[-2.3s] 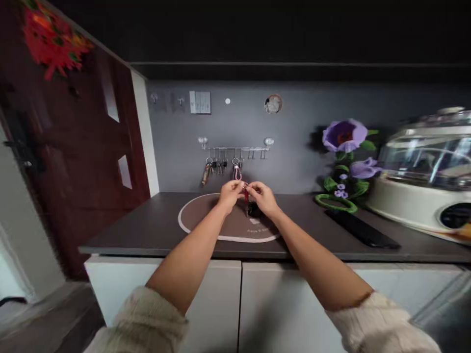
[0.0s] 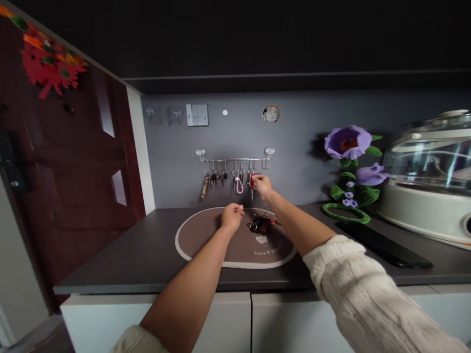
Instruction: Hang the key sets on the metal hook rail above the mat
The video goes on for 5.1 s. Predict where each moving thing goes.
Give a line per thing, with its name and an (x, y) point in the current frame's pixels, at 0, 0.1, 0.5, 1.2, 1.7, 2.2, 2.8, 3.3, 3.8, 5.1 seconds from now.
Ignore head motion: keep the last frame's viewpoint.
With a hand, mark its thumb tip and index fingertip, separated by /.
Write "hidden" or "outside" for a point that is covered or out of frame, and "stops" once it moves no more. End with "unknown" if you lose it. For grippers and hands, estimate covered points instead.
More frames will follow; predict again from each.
key set with dark leather strap: (258, 226) (258, 226) (258, 226) (258, 226) (255, 225) (252, 223) (250, 215) (250, 214) (252, 212) (262, 184)
left hand: (242, 206)/(243, 211) (242, 207)/(244, 211) (248, 216)/(249, 216) (248, 226)/(252, 225) (247, 219)/(249, 219) (245, 213)/(247, 213) (246, 205)/(244, 204) (247, 204)/(245, 202) (249, 203)/(247, 201) (247, 209)/(248, 215)
right hand: (252, 176)/(251, 178) (251, 178)/(252, 179) (254, 187)/(255, 184) (256, 210)/(254, 209) (256, 213)/(255, 214) (253, 213)/(252, 213) (253, 212)/(251, 210) (251, 209)/(251, 208) (254, 207)/(253, 207) (261, 171)/(262, 171)

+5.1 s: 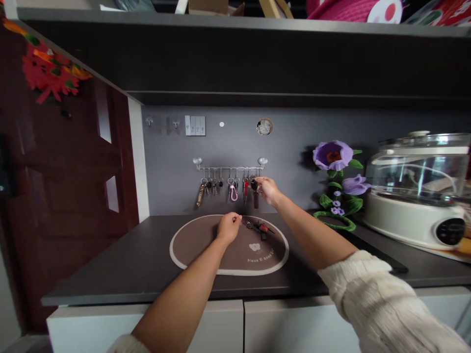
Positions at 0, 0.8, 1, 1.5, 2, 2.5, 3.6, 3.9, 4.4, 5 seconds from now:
left hand: (241, 216)/(241, 222) (240, 216)/(241, 221) (240, 216)/(241, 222) (240, 217)/(241, 221) (240, 218)/(241, 219) (239, 222)/(241, 221) (238, 222)/(240, 219) (238, 218)/(241, 217) (242, 215)/(243, 217) (244, 211)/(243, 212)
right hand: (255, 180)/(255, 179) (254, 182)/(253, 182) (254, 183)/(253, 183) (253, 185)/(253, 184) (256, 194)/(255, 193) (253, 218)/(253, 217) (251, 225)/(253, 228) (251, 217)/(250, 220) (248, 214)/(246, 215) (245, 214)/(246, 215)

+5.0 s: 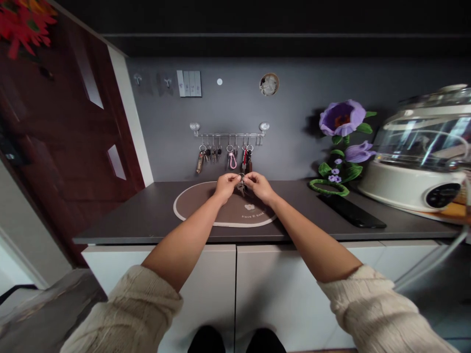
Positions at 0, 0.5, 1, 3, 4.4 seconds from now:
key set with silver tag: (242, 185) (246, 182) (255, 170) hidden (257, 159)
left hand: (242, 176)/(242, 178) (242, 177)/(243, 180) (242, 182)/(243, 186) (243, 183)/(243, 186) (245, 190)/(246, 190)
right hand: (243, 179)/(245, 180) (249, 174)/(250, 176) (257, 160)/(258, 162) unknown

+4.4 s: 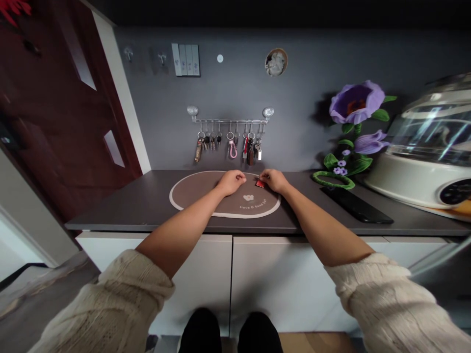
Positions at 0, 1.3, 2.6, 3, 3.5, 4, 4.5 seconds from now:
key with small red tag: (261, 182) (263, 164) (268, 142) (267, 144) (263, 140) stops
left hand: (246, 180)/(247, 180) (246, 175)/(246, 176) (243, 174)/(244, 177) (242, 173)/(243, 176) (240, 169)/(224, 148) (217, 206)/(199, 163) (209, 170)/(193, 148)
right hand: (261, 179)/(259, 180) (266, 157)/(266, 160) (270, 135)/(270, 136) (270, 141)/(269, 140) (256, 155)/(266, 143) (244, 197)/(268, 160) (257, 168)/(268, 148)

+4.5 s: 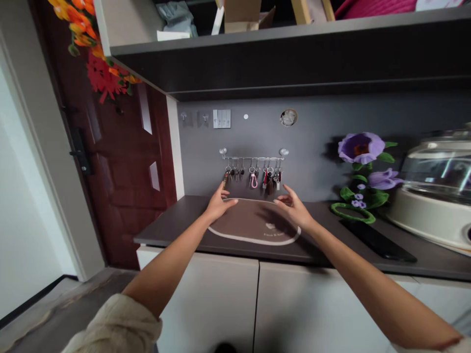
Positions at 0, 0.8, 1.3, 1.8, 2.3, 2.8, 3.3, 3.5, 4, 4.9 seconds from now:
key set with red strap: (265, 178) (264, 174) (264, 187) (264, 200) (264, 215) (266, 215) (266, 215) (266, 215) hidden hidden
key set with dark leather strap: (269, 182) (268, 175) (272, 175) (275, 171) (275, 219) stops
key set with silver tag: (275, 178) hidden hidden hidden (269, 226) (270, 225) (270, 225) (270, 225) hidden hidden
key with small red tag: (280, 177) (276, 174) (280, 173) (280, 161) hidden hidden hidden hidden hidden hidden
key set with brown strap: (226, 176) (231, 173) (228, 170) (231, 162) (227, 213) stops
key set with pink loop: (253, 178) (253, 178) (253, 178) (253, 178) (253, 178) (256, 173) (260, 167) (257, 162) (255, 215) (254, 213)
bunch of black-headed keys: (236, 174) (238, 173) (236, 170) (239, 165) (236, 211) stops
left hand: (236, 201)/(222, 182) (247, 171)/(235, 171) (241, 167)/(233, 167) (245, 162)/(238, 159) (240, 202)/(236, 205) (228, 204)/(225, 208) (231, 202)/(229, 212) (230, 201)/(228, 210) (228, 199)/(225, 199) (225, 184)/(223, 203)
right hand: (276, 201)/(284, 184) (261, 174)/(281, 170) (268, 171)/(281, 167) (270, 162)/(278, 155) (263, 212)/(269, 209) unknown

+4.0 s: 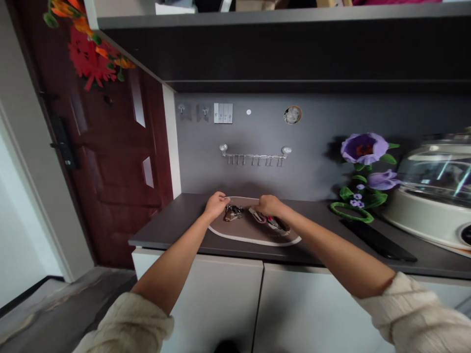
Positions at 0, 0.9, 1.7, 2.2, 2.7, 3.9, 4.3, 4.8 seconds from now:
key set with brown strap: (230, 214) (230, 214) (230, 214) (230, 214) (229, 211) (230, 203) (231, 199) (231, 176)
left hand: (229, 198)/(227, 197) (228, 183)/(226, 203) (226, 197)/(228, 197) (228, 201)/(230, 201) (229, 198)/(230, 200) (230, 190)/(230, 190) (221, 184)/(224, 188) (218, 186)/(220, 189)
right hand: (252, 208)/(260, 211) (283, 184)/(282, 205) (238, 197)/(236, 196) (238, 202)/(235, 202) (237, 202)/(234, 202) (232, 192)/(233, 193) (233, 186)/(234, 188) (232, 167)/(232, 168)

